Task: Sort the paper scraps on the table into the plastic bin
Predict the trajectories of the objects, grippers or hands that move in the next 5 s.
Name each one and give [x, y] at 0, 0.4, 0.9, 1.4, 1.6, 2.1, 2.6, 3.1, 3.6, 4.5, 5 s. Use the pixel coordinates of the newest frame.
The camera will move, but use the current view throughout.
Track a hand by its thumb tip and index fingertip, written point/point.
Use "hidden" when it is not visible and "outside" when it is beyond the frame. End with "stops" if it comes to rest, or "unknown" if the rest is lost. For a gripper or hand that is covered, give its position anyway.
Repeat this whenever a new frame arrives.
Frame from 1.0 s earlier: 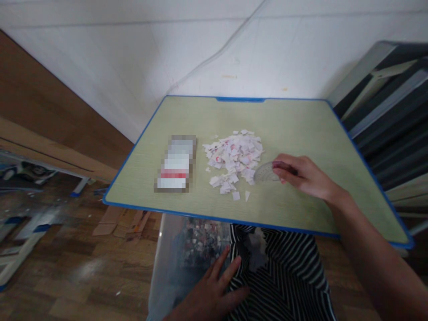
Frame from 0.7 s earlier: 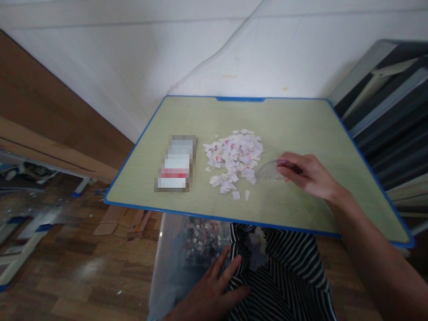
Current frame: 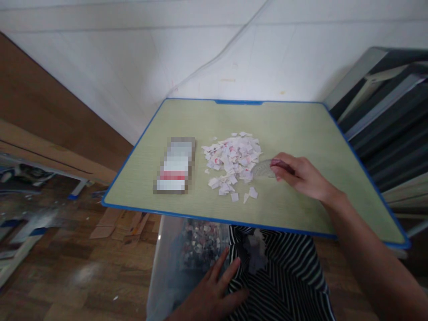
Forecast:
clear plastic protractor: [265, 169] [264, 171] [269, 169] [272, 162] [267, 166] [271, 164] [268, 167] [268, 170] [278, 169] [281, 170] [268, 172]
red-marked paper scrap: hidden hidden hidden hidden hidden hidden hidden [260, 179] [263, 183] [287, 223] [287, 223]
right hand: [270, 171]/[274, 177] [271, 170]/[275, 175] [274, 169]/[280, 176] [276, 163]/[278, 167] [274, 166]/[277, 171] [276, 164]/[279, 169] [273, 168]/[277, 173] [276, 169]/[280, 174] [282, 166]/[287, 172] [285, 169]/[292, 176] [275, 170]/[277, 175]

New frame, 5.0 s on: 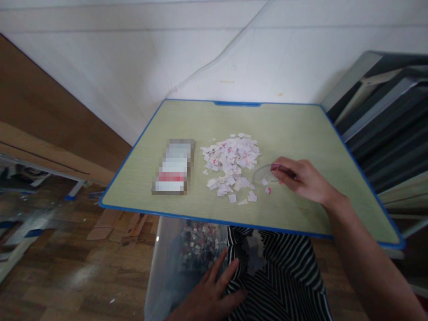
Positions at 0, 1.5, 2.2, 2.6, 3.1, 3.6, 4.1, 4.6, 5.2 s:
clear plastic protractor: [266, 173] [276, 171] [269, 171] [265, 177] [267, 174] [267, 176] [272, 173] [266, 171] [269, 171]
right hand: [273, 171]/[275, 176] [282, 169]/[286, 174] [274, 171]/[278, 177] [273, 175]/[278, 182] [273, 174]/[277, 180] [273, 174]/[276, 180] [278, 173]/[284, 179] [272, 170]/[274, 175] [277, 171]/[280, 176]

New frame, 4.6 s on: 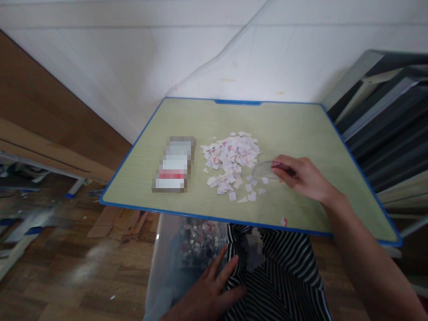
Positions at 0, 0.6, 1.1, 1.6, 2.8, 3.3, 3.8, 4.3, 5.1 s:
clear plastic protractor: [265, 169] [269, 169] [271, 171] [271, 171] [268, 173] [277, 170] [264, 169] [277, 163] [264, 179]
small bunch of white paper scraps: [255, 187] [255, 187] [255, 187] [255, 187] [260, 185] [259, 185] [259, 185] [259, 185] [262, 193]
right hand: [272, 168]/[274, 173] [277, 169]/[280, 174] [277, 169]/[282, 174] [278, 169]/[281, 174] [275, 172]/[278, 177] [282, 169]/[286, 175] [270, 170]/[273, 174] [283, 163]/[287, 168] [271, 179]/[278, 186]

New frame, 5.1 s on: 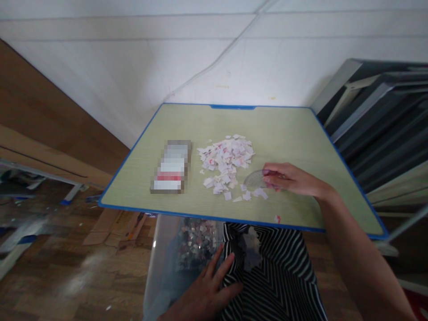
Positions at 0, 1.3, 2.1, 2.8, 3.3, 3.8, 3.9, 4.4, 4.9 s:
clear plastic protractor: [257, 178] [259, 177] [266, 172] [263, 173] [257, 177] [261, 173] [266, 173] [259, 175] [266, 167]
right hand: [264, 179]/[271, 185] [266, 177]/[273, 182] [268, 172]/[280, 177] [266, 173]/[274, 178] [262, 178]/[269, 182] [268, 173]/[273, 178] [271, 172]/[280, 178] [264, 175]/[271, 181] [271, 166]/[280, 173]

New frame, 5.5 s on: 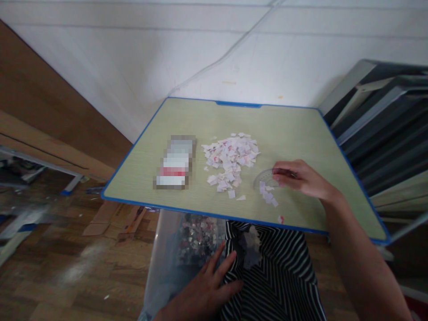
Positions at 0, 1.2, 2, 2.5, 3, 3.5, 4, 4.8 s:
clear plastic protractor: [267, 177] [251, 187] [256, 189] [255, 182] [256, 184] [257, 178] [262, 178] [256, 174]
right hand: [271, 175]/[280, 182] [256, 187]/[263, 192] [262, 188]/[271, 194] [261, 180]/[266, 186] [261, 184]/[267, 190] [263, 178]/[269, 184] [264, 179]/[271, 185] [261, 176]/[265, 182]

